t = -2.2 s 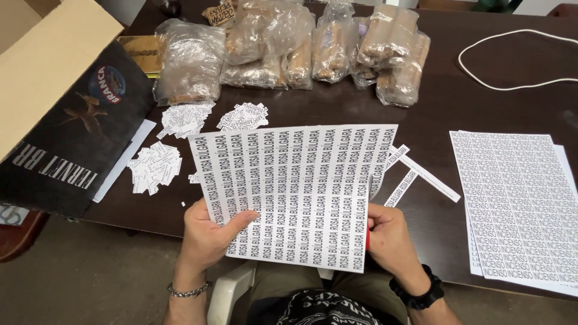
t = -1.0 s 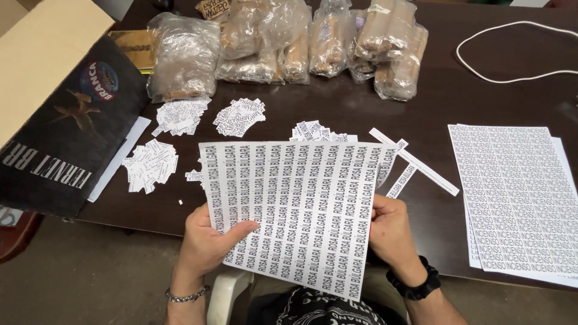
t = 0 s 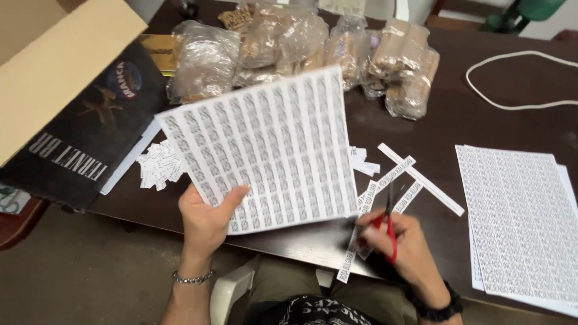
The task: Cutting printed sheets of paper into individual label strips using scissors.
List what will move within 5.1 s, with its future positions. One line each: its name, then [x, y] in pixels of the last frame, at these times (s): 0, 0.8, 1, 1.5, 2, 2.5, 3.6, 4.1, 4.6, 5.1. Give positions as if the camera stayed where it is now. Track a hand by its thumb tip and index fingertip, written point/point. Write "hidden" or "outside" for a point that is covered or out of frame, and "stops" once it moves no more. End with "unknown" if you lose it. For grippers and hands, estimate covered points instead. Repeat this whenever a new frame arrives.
ROSA BULGARA printed label sheet: [269, 155] [278, 152] [279, 152] [279, 152] [286, 164] [290, 171] [299, 189] [302, 201] [305, 211] [306, 218]
red-handled scissors: [388, 219] [355, 237] [355, 236] [355, 236] [357, 236] [361, 236] [366, 231] [369, 232] [373, 230] [378, 229]
left hand: [245, 189]/[230, 163] [246, 186]/[230, 159] [248, 186]/[234, 159] [247, 185]/[233, 159] [252, 192]/[241, 167] [256, 197]/[245, 170] [264, 210]/[259, 184] [266, 217]/[261, 189] [269, 224]/[265, 197] [270, 230]/[267, 200]
right hand: [364, 232]/[358, 225] [333, 252]/[331, 245] [332, 253]/[332, 244] [330, 249]/[332, 254] [333, 243]/[333, 250] [334, 240]/[349, 250] [340, 234]/[348, 241] [339, 229]/[339, 229] [342, 230]/[340, 214] [344, 229]/[345, 206]

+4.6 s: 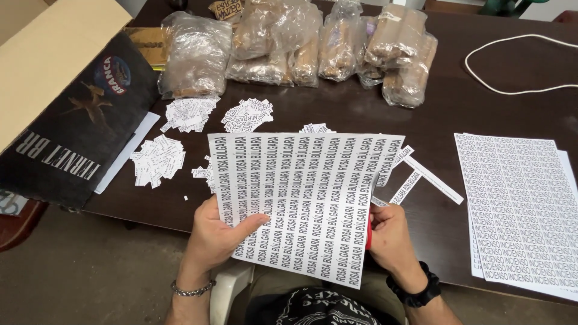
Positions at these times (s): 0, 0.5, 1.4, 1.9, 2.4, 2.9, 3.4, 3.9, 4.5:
ROSA BULGARA printed label sheet: [301, 206] [302, 213] [301, 220] [267, 165] [271, 152] stops
red-handled scissors: [370, 223] [374, 222] [376, 218] [381, 206] [345, 236] stops
left hand: [264, 220]/[260, 192] [266, 226]/[262, 196] [268, 232]/[264, 201] [244, 194]/[230, 168] [248, 182]/[231, 157] stops
right hand: [339, 223]/[337, 207] [341, 223]/[341, 199] [342, 211]/[343, 194] [358, 214]/[354, 215] [324, 253]/[325, 249] stops

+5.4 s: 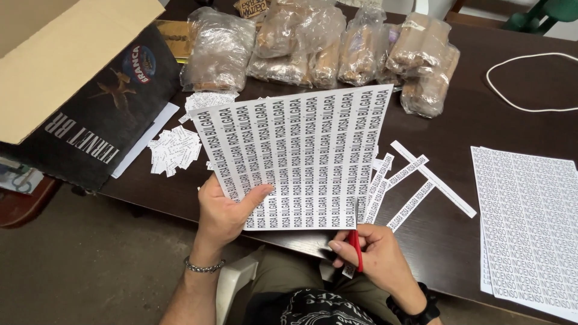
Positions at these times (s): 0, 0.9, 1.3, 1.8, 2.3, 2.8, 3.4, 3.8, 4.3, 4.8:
ROSA BULGARA printed label sheet: [294, 162] [302, 180] [303, 181] [307, 191] [309, 202] [311, 213] [311, 218] [311, 220] [310, 224] [304, 209]
red-handled scissors: [356, 237] [360, 236] [360, 235] [364, 238] [369, 236] [375, 231] [378, 230] [377, 230] [377, 230] [387, 199]
left hand: [269, 188]/[255, 162] [272, 197]/[264, 169] [274, 200]/[266, 173] [278, 208]/[273, 181] [280, 215]/[277, 187] [283, 224]/[279, 193] [284, 228]/[279, 196] [285, 229]/[280, 197] [284, 233]/[281, 203] [281, 220]/[277, 192]
right hand: [330, 244]/[329, 248] [333, 241]/[329, 230] [332, 245]/[330, 227] [334, 238]/[333, 222] [337, 235]/[336, 219] [341, 232]/[340, 215] [345, 227]/[345, 206] [344, 224]/[345, 206] [349, 220]/[348, 204] [364, 198]/[359, 202]

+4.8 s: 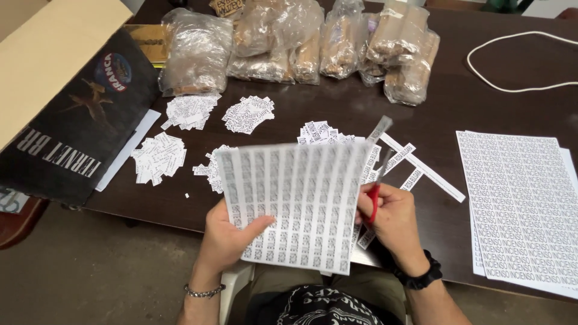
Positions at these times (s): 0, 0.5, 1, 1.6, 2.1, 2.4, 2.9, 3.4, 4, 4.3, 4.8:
ROSA BULGARA printed label sheet: [293, 208] [252, 133] [265, 153] [274, 161] [281, 170] [281, 174] [290, 183] [296, 197] [299, 205] [298, 207] [303, 219]
red-handled scissors: [375, 191] [338, 241] [335, 233] [338, 231] [342, 231] [343, 231] [347, 230] [351, 229] [354, 228] stops
ROSA BULGARA paper strip: [368, 149] [347, 161] stops
left hand: [270, 221]/[263, 193] [239, 171]/[215, 143] [248, 184]/[229, 157] [257, 190]/[241, 164] [259, 195]/[248, 166] [261, 198]/[251, 171] [269, 204]/[263, 178] [275, 215]/[269, 187] [278, 224]/[273, 193] [277, 225]/[272, 193] [279, 232]/[275, 198]
right hand: [352, 192]/[347, 197] [318, 262]/[315, 253] [312, 248]/[314, 248] [314, 242]/[316, 245] [316, 240]/[310, 229] [316, 237]/[310, 220] [317, 242]/[313, 223] [319, 238]/[316, 217] [322, 232]/[319, 211] [327, 225]/[321, 213] [327, 220]/[323, 204]

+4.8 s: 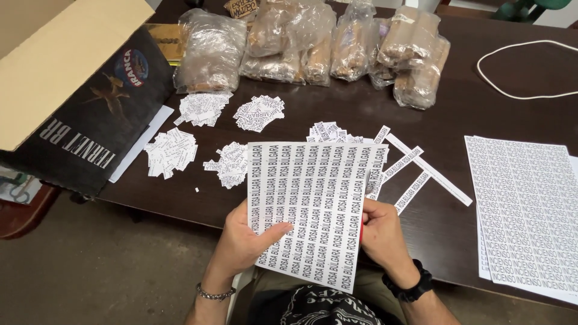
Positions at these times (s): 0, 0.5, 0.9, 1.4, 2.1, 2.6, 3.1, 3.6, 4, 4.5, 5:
ROSA BULGARA printed label sheet: [311, 214] [314, 218] [312, 222] [278, 154] [287, 147] [286, 146] [291, 153] [297, 162] [303, 172] [307, 184] [306, 185]
red-handled scissors: [363, 221] [368, 214] [371, 209] [388, 196] [343, 230] [341, 228] [342, 226] [346, 226] [349, 226] stops
left hand: [288, 226]/[284, 194] [292, 230]/[287, 198] [292, 232]/[289, 199] [267, 182]/[254, 154] [273, 176]/[258, 151] [272, 175]/[259, 155] [276, 181]/[261, 153] [281, 186]/[270, 160] [285, 193]/[277, 167] [288, 199]/[282, 175] [289, 204]/[281, 176]
right hand: [334, 217]/[331, 201] [337, 211]/[334, 197] [342, 205]/[340, 188] [363, 203]/[357, 205] [322, 245]/[322, 243] [319, 241]/[320, 243] [318, 236]/[321, 243] [319, 233]/[339, 247] [324, 231]/[319, 222] [321, 232]/[320, 215] [322, 228]/[319, 211]

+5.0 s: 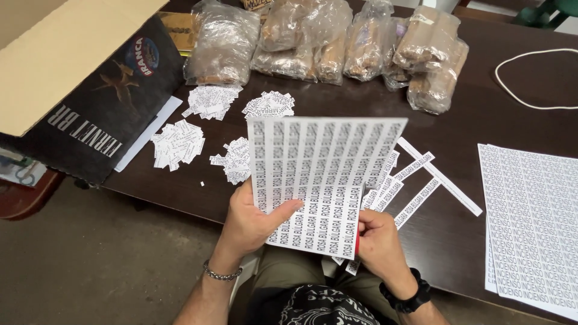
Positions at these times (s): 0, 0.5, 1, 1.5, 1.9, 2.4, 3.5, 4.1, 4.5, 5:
ROSA BULGARA printed label sheet: [316, 187] [317, 193] [320, 200] [321, 209] [323, 217] [323, 225] [293, 130] [299, 145] [305, 150] [310, 154]
red-handled scissors: [359, 229] [359, 229] [362, 227] [365, 226] [369, 225] [375, 222] [347, 244] [344, 233] stops
left hand: [297, 205]/[290, 176] [299, 210]/[290, 178] [302, 217]/[294, 182] [303, 224]/[297, 188] [304, 231]/[300, 195] [307, 235]/[304, 198] [288, 162]/[269, 137] [292, 172]/[276, 141] [294, 177]/[280, 148] [298, 180]/[285, 152]
right hand: [329, 231]/[327, 213] [332, 225]/[329, 209] [334, 224]/[332, 205] [336, 220]/[336, 202] [339, 220]/[339, 200] [341, 219]/[344, 198] [324, 261]/[325, 259] [321, 244]/[324, 251] [320, 242]/[325, 249] [320, 238]/[326, 249]

